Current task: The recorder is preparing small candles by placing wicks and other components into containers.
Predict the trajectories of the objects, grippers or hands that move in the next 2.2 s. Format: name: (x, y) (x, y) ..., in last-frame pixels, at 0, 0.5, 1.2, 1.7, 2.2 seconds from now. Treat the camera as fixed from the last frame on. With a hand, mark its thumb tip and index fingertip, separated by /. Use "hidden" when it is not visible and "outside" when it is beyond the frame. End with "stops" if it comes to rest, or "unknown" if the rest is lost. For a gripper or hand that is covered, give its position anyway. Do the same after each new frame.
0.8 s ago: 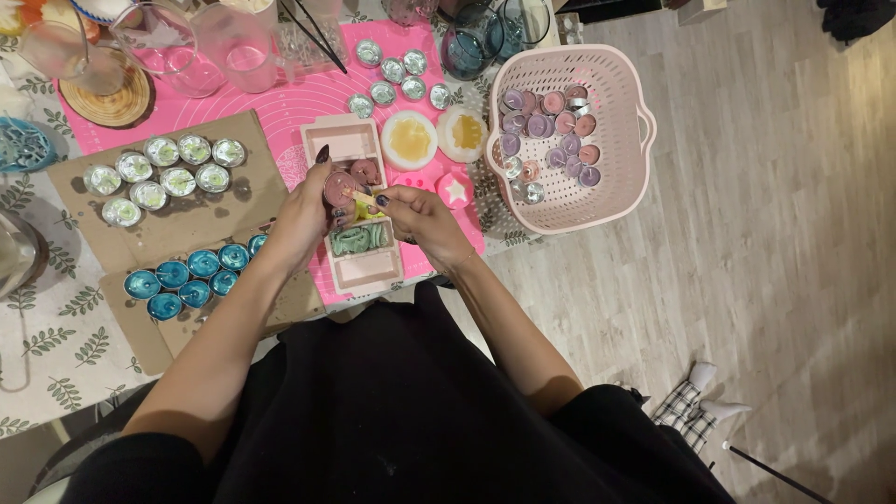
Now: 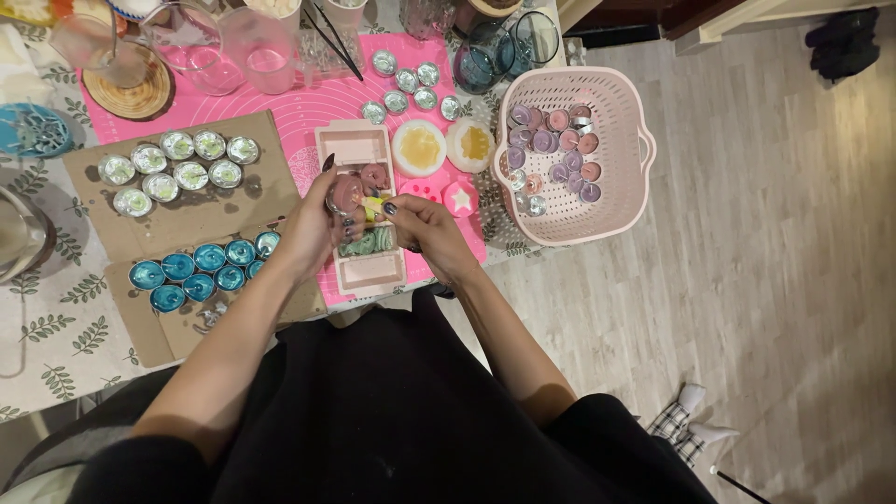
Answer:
silver tealight cup: (343, 197) (313, 197) (327, 195) (320, 178) (310, 179)
thin wooden stick: (372, 203) (384, 179) (357, 186) (365, 184) (376, 181)
pink wax disc: (349, 190) (368, 168) (377, 172) stops
left hand: (330, 170)/(364, 193) (294, 175)/(340, 185) (320, 164)/(338, 184) (314, 154)/(328, 175) (290, 162)/(324, 170)
right hand: (395, 212)/(381, 208) (392, 189)/(389, 189) (370, 204)/(370, 194) (376, 205)/(378, 200) (389, 197)/(386, 181)

